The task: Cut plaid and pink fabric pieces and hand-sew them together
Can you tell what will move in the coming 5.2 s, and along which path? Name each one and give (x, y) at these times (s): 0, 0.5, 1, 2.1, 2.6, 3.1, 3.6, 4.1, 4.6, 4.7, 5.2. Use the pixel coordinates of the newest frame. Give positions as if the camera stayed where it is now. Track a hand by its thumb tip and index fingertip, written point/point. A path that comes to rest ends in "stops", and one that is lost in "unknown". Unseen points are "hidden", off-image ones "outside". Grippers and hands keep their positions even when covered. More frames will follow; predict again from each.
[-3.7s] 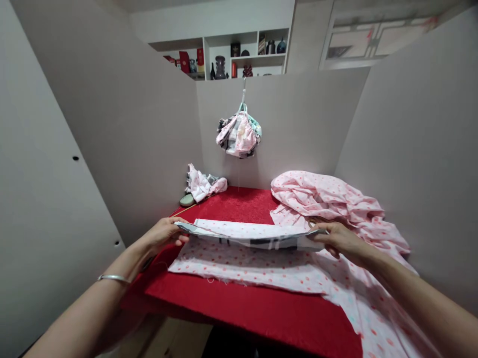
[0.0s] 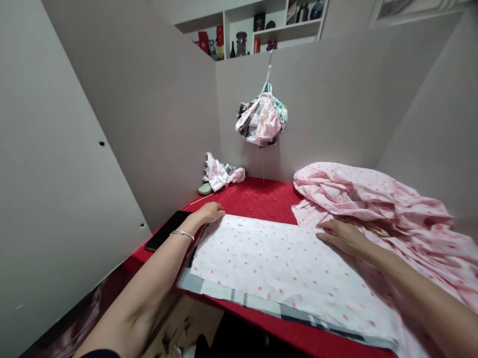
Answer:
pink polka-dot fabric piece: (284, 266) (281, 266) (273, 249) (291, 273) (292, 260) (289, 260) (281, 264) (279, 249) (281, 244) (281, 245) (283, 250)
gray plaid fabric piece: (276, 309) (278, 308) (270, 293) (249, 281) (246, 272) (247, 269) (241, 263) (241, 248) (243, 247) (243, 248) (243, 253)
left hand: (226, 212)/(224, 210) (220, 215)/(219, 209) (220, 203)/(217, 199) (295, 182)/(291, 176) (253, 209)/(256, 204) (271, 214)/(269, 206) (255, 197)/(252, 193) (257, 193)/(259, 194) (256, 192)/(260, 181) (252, 190)/(257, 184) (258, 193)/(258, 194)

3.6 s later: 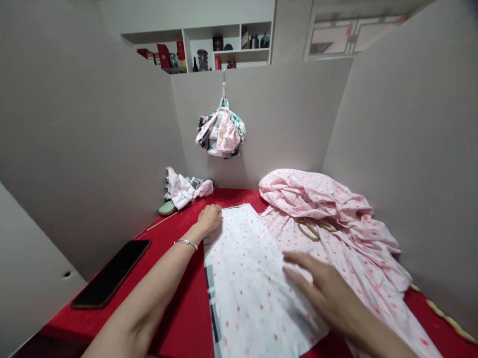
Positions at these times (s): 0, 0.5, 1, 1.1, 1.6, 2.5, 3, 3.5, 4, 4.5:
pink polka-dot fabric piece: (252, 283) (249, 267) (249, 263) (248, 265) (251, 269) (248, 277) (266, 262) (284, 247) (274, 251) (271, 251)
gray plaid fabric piece: (211, 293) (209, 276) (209, 275) (209, 277) (209, 283) (211, 284) (225, 267) (239, 268) (233, 266) (232, 266)
left hand: (221, 214)/(219, 210) (223, 209)/(225, 210) (222, 209)/(225, 197) (217, 208)/(222, 201) (223, 211)/(223, 211) (216, 214)/(214, 212) (215, 203)/(214, 204) (207, 211)/(204, 211) (207, 208)/(209, 207) (223, 200)/(220, 199)

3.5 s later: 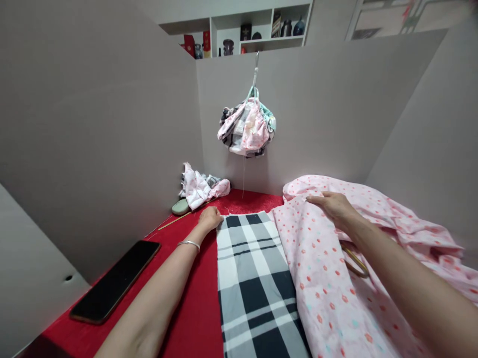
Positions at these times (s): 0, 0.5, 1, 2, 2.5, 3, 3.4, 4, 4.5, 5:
pink polka-dot fabric piece: (323, 278) (310, 283) (305, 282) (299, 292) (300, 292) (299, 293) (299, 292) (300, 295) stops
gray plaid fabric piece: (255, 286) (250, 285) (249, 286) (250, 294) (251, 294) (252, 292) (251, 294) stops
left hand: (223, 214)/(220, 213) (224, 211)/(225, 210) (243, 204)/(240, 203) (251, 221)/(252, 212) (253, 222)/(251, 212) (231, 203)/(230, 203) (252, 212)/(253, 215) (249, 208)/(250, 213) stops
right hand: (306, 199)/(315, 201) (288, 203)/(296, 208) (282, 211)/(290, 216) (251, 218)/(256, 225) (253, 213)/(252, 219) (256, 210)/(255, 215) (250, 212)/(253, 217) (261, 205)/(260, 208) (253, 208)/(248, 207) (253, 210)/(251, 208)

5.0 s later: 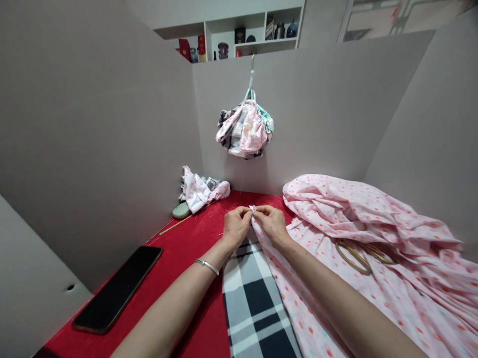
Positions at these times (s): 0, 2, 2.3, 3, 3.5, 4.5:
pink polka-dot fabric piece: (306, 298) (348, 185) outside (268, 270) (288, 270) (309, 268)
gray plaid fabric piece: (253, 296) (405, 332) (337, 294) outside outside outside
left hand: (251, 211)/(254, 212) (256, 210)/(257, 203) (246, 162)/(248, 157) (224, 296)/(230, 267) (235, 253)/(229, 253) (187, 256)/(183, 249)
right hand: (254, 211)/(252, 209) outside outside (397, 307)/(401, 323) (389, 317)/(395, 325) unknown

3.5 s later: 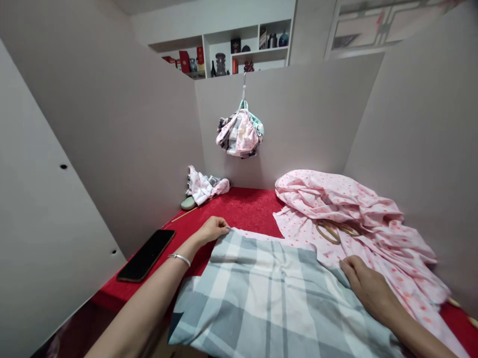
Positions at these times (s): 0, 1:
pink polka-dot fabric piece: (273, 239) (281, 227)
left hand: (233, 230)/(229, 230) (199, 218)/(195, 218)

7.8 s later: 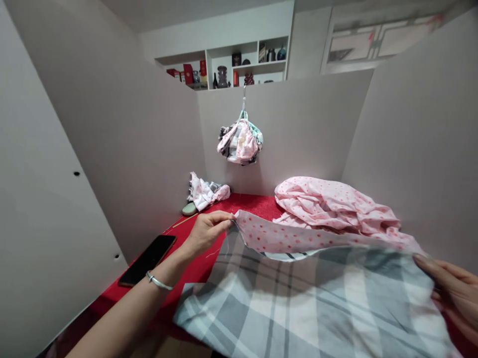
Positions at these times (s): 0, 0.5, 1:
pink polka-dot fabric piece: (299, 238) (304, 235) (303, 219)
gray plaid fabric piece: (314, 303) (302, 299) (300, 282)
left hand: (233, 221)/(236, 220) (220, 212)/(216, 214) (210, 208)/(204, 206)

